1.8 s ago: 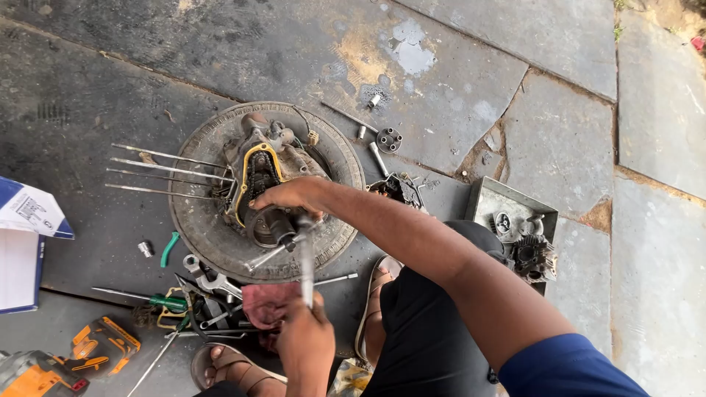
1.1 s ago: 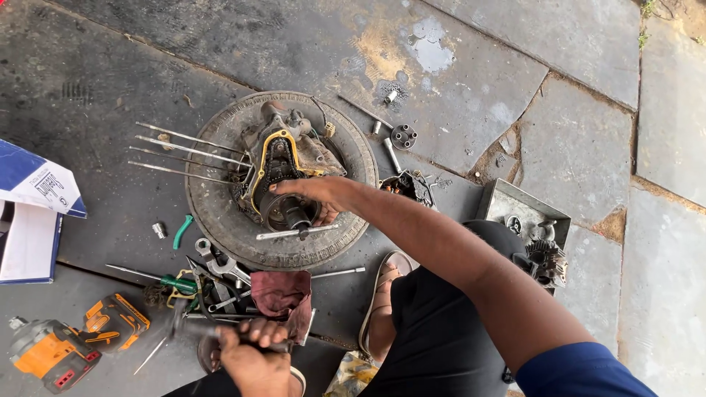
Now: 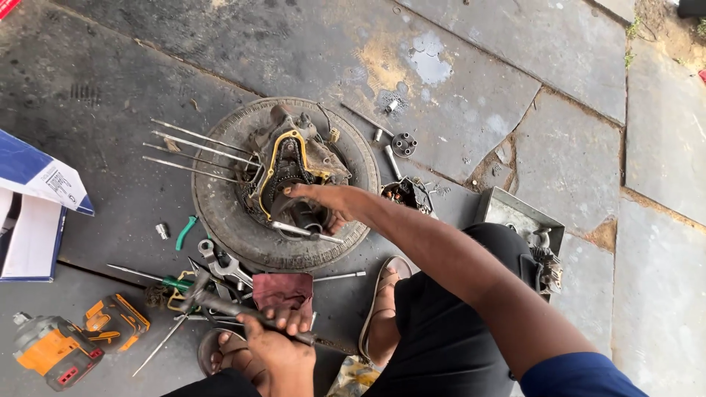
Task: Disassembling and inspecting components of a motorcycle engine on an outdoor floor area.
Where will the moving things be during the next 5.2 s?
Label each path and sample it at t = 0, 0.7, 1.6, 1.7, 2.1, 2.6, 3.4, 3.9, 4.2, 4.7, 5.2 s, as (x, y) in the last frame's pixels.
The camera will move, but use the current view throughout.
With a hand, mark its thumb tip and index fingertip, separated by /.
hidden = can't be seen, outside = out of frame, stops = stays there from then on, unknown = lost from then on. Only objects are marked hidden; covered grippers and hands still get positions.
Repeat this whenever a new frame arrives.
round steel flywheel rotor: (304, 213) (340, 254) (336, 289) (336, 291) (333, 295) (330, 291) (320, 270) (311, 267) (314, 266) (327, 268) (321, 265)
T-handle flywheel puller: (312, 230) (359, 296) (333, 346) (332, 347) hidden hidden (305, 231) (293, 237) hidden hidden hidden
left hand: (237, 317)/(271, 316) (289, 266)/(328, 258) (297, 299)/(316, 238) (298, 302)/(317, 238) (280, 285)/(313, 269) (276, 272)/(310, 257) (310, 289)/(313, 254) (311, 271)/(306, 258) (304, 264)/(303, 248) (301, 253)/(312, 253) (293, 254)/(307, 254)
right hand: (291, 189)/(303, 207) (354, 259)/(355, 228) (348, 339)/(346, 247) (347, 338)/(348, 250) (352, 338)/(350, 267) (341, 341)/(341, 256) (341, 299)/(350, 229) (352, 280)/(328, 227) (352, 263)/(332, 228) (344, 252)/(345, 240) (335, 247)/(338, 248)

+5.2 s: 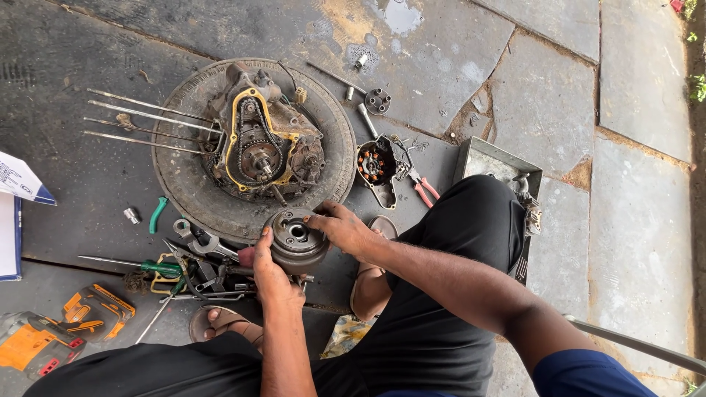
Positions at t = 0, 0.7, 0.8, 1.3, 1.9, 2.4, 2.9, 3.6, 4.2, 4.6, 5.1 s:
round steel flywheel rotor: (297, 239) (293, 239) (293, 239) (289, 239) (299, 244) (299, 242) (298, 237) (281, 233) (281, 228) stops
left hand: (264, 230)/(281, 229) (258, 240)/(272, 231) (258, 239)/(273, 229) (248, 245)/(270, 228) (265, 240)/(284, 229) (267, 238)/(285, 230) (261, 236)/(278, 226) (260, 232)/(268, 215) (268, 231)/(275, 221) (278, 229)/(279, 222) (274, 225)/(279, 227)
right hand: (308, 219)/(313, 220) (313, 219)/(309, 211) (314, 217)/(308, 207) (313, 217)/(303, 205) (316, 264)/(317, 252) (315, 260)/(314, 244) (314, 217)/(307, 223) (283, 224)/(289, 229) (291, 221)/(299, 223) stops

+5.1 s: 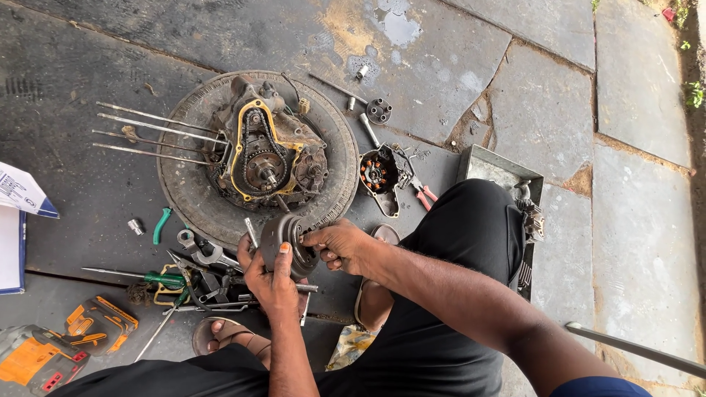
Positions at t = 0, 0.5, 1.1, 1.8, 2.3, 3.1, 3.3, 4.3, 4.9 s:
round steel flywheel rotor: (289, 245) (287, 246) (282, 249) (278, 249) (281, 246) (282, 246) (283, 246) (208, 280) (198, 303)
left hand: (285, 247)/(289, 249) (274, 249)/(278, 239) (260, 252)/(260, 236) (259, 252)/(268, 240) (264, 250)/(277, 245) (260, 249)/(261, 234) (261, 249)/(263, 233) (168, 306)/(182, 274) (184, 323)/(182, 313)
right hand: (304, 241)/(312, 244) (313, 224)/(315, 229) (304, 239)/(302, 230) (298, 241)/(300, 230) (299, 237)/(302, 230) (319, 229)/(318, 231) (320, 213)/(318, 216) (289, 257)/(280, 258) (271, 295)/(274, 289)

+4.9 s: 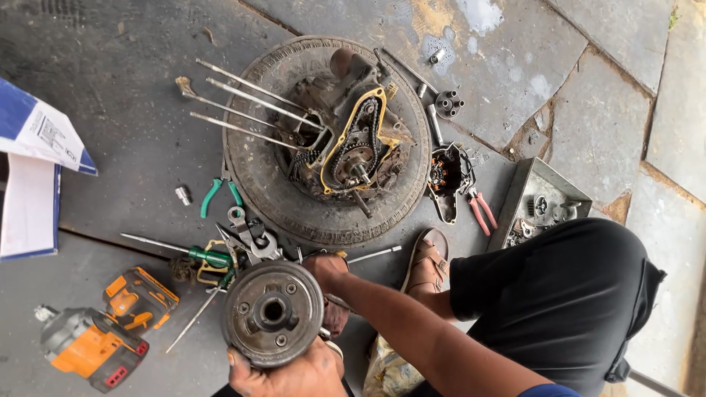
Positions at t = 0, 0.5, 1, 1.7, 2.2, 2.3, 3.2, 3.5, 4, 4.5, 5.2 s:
round steel flywheel rotor: (272, 313) hidden hidden (323, 280) (344, 287) (341, 289) (350, 259) (390, 258) (355, 268) (313, 282) (309, 266)
T-handle flywheel puller: hidden hidden hidden hidden hidden hidden hidden hidden (342, 259) (295, 279) (283, 275)
reddish-pink rag: (334, 312) (334, 312) (334, 312) (334, 312) (334, 312) (334, 312) (334, 312) (334, 312) (334, 312) (334, 312) (321, 293)
right hand: (301, 282)/(303, 275) (295, 261)/(303, 258) (298, 268)/(301, 259) (348, 248)/(344, 251) (393, 235)/(387, 231) (388, 234)/(384, 230) (403, 229)/(395, 237) (419, 222)/(389, 262) (383, 206)/(364, 232) (381, 221)/(380, 218) (327, 275)/(325, 280)

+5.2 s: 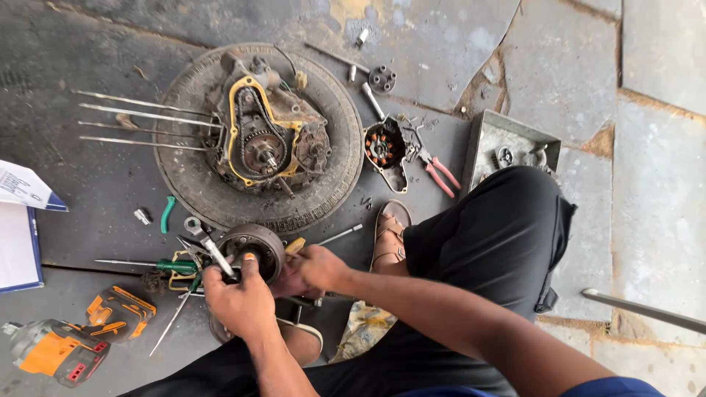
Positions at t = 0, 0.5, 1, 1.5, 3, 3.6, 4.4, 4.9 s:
round steel flywheel rotor: (250, 254) (274, 254) (272, 255) (276, 250) (348, 188) (323, 226) (334, 223) (345, 229)
T-handle flywheel puller: (226, 265) (243, 265) (243, 264) (244, 263) (327, 172) (290, 188) (307, 214) (310, 226)
metal-handled hammer: hidden hidden hidden hidden hidden hidden (212, 288) (235, 249)
reddish-pink rag: (291, 280) hidden (366, 202) (391, 217) (383, 242) (407, 213) (416, 219) (436, 260)
left hand: (251, 256)/(234, 264) (267, 261)/(251, 259) (268, 259)/(251, 259) (274, 260)/(258, 258) (321, 337)/(306, 320) (314, 242)/(311, 204) (249, 301)/(256, 307) (258, 282)/(245, 294)
right hand: (292, 264)/(295, 268) (357, 297)/(300, 214) (352, 203)/(346, 196) (351, 190)/(322, 188) (381, 165)/(378, 146) (342, 190)/(316, 209) (337, 165)/(319, 170) (344, 165)/(331, 156)

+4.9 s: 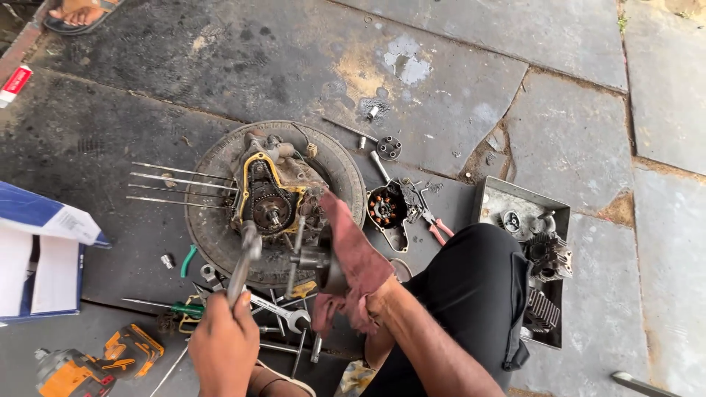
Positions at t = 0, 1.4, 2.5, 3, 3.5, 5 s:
round steel flywheel rotor: (333, 261) (332, 279) (349, 269) (336, 256) (335, 268) (329, 284)
T-handle flywheel puller: (302, 257) (300, 281) (323, 274) (313, 249) (312, 262) (307, 289)
metal-handled hammer: (239, 276) hidden (224, 308) (223, 334) hidden (195, 356)
reddish-pink rag: (352, 262) (352, 266) (375, 263) (361, 244) (356, 258) (350, 263)
left hand: (255, 306)/(244, 317) (249, 349)/(239, 354) (229, 319)/(212, 331) (263, 353)/(250, 349) unknown
right hand: (331, 204)/(325, 198) (343, 250)/(329, 243) (348, 244)/(324, 235) (340, 246)/(329, 230) (335, 259)/(333, 228) (374, 273)/(376, 250)

